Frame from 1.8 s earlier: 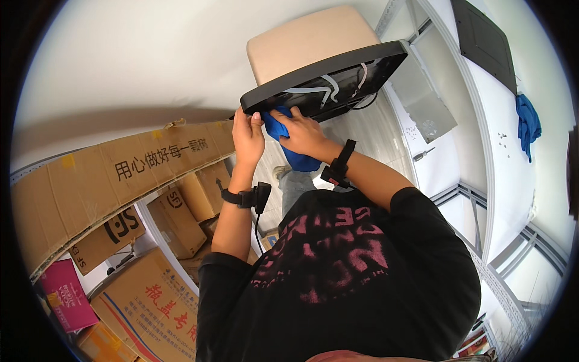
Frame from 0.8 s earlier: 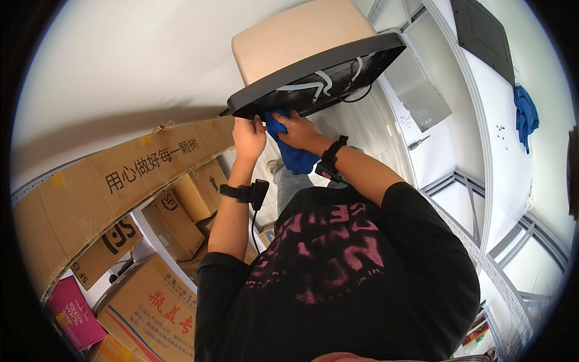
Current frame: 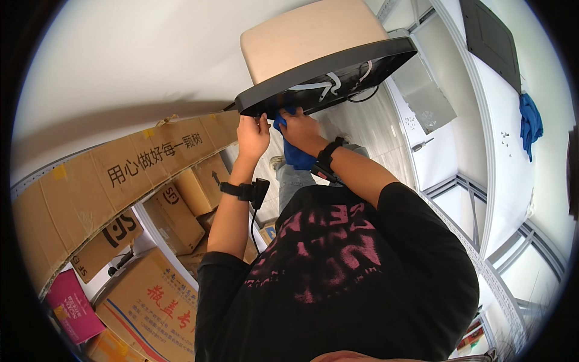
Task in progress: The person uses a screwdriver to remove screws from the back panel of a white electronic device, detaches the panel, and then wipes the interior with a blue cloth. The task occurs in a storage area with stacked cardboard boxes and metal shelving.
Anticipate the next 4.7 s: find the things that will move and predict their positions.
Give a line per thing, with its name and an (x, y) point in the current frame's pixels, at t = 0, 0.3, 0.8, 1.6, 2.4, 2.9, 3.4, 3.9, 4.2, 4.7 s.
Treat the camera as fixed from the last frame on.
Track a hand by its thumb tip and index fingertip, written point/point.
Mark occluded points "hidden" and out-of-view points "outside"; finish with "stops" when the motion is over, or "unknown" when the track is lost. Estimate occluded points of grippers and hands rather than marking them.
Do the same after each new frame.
blue cleaning cloth: (291, 141) (295, 141) (305, 150) (302, 123) (301, 125) (300, 132) (304, 125) (307, 122) (318, 122) (318, 114)
right hand: (284, 126)/(283, 111) (289, 129)/(284, 115) (298, 139)/(286, 127) (309, 128)/(296, 115) (310, 133)/(300, 116) (306, 137)/(294, 121) (314, 131)/(303, 110) (315, 131)/(308, 113) (329, 130)/(320, 114) (326, 125)/(321, 106)

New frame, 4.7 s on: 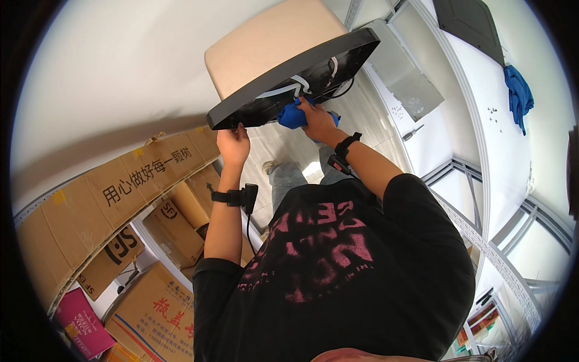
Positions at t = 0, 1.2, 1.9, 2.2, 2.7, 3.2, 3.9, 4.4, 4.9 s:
blue cleaning cloth: (297, 115) (297, 119) (305, 119) (302, 113) (314, 113) (315, 106) (312, 108) (315, 109) (334, 100)
long pale ribbon cable: (279, 91) (274, 112) (271, 87) (273, 87) (270, 90) stops
left hand: (239, 124)/(234, 119) (254, 132)/(254, 130) (244, 89)/(267, 98) (242, 91)/(264, 98) (247, 97)/(260, 99) (289, 120)/(284, 111) (296, 125)/(288, 107) (294, 127)/(285, 110) (316, 118)/(317, 99)
right hand: (306, 125)/(299, 107) (303, 127)/(298, 105) (315, 130)/(306, 110) (311, 123)/(302, 106) (323, 125)/(315, 107) (326, 113)/(318, 95) (319, 119)/(313, 100) (322, 117)/(313, 100) (343, 109)/(334, 94)

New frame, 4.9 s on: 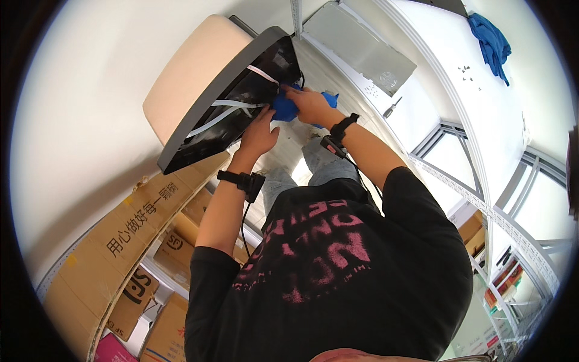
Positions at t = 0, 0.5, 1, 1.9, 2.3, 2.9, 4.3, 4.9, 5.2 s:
blue cleaning cloth: (289, 104) (289, 100) (292, 99) (292, 99) (286, 104) (288, 100) (291, 93) (285, 86) (287, 82)
left hand: (276, 127)/(271, 108) (276, 124)/(265, 98) (272, 124)/(265, 99) (271, 124)/(266, 99) (270, 123)/(265, 99) (269, 124)/(264, 98) (272, 121)/(265, 99) (273, 120)/(266, 97) (280, 124)/(277, 123)
right hand: (301, 111)/(288, 98) (300, 107)/(292, 91) (305, 107)/(298, 91) (305, 109)/(299, 92) (297, 111)/(287, 95) (302, 108)/(292, 91) (309, 104)/(300, 84) (306, 97)/(294, 76) (308, 97)/(293, 76)

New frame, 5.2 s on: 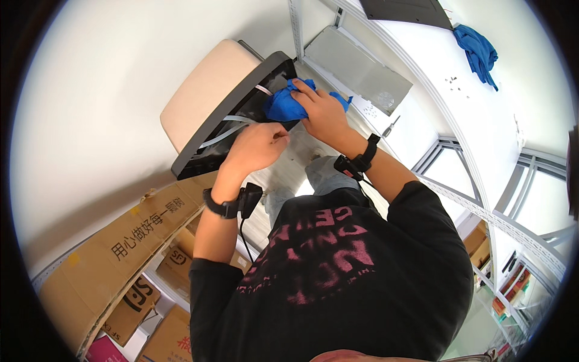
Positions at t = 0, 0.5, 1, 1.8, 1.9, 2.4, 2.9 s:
blue cleaning cloth: (289, 102) (284, 94) (282, 99) (280, 99) (276, 100) (272, 106) (258, 139)
left hand: (284, 140)/(281, 139) (257, 82)/(259, 58) (253, 81)/(257, 58) (243, 92)/(257, 58) (240, 93)/(257, 57) (238, 96)/(248, 63) (200, 159)/(193, 127)
right hand: (309, 115)/(295, 96) (301, 105)/(291, 88) (301, 117)/(292, 94) (299, 113)/(290, 93) (294, 113)/(283, 93) (288, 118)/(278, 97) (280, 146)/(257, 133)

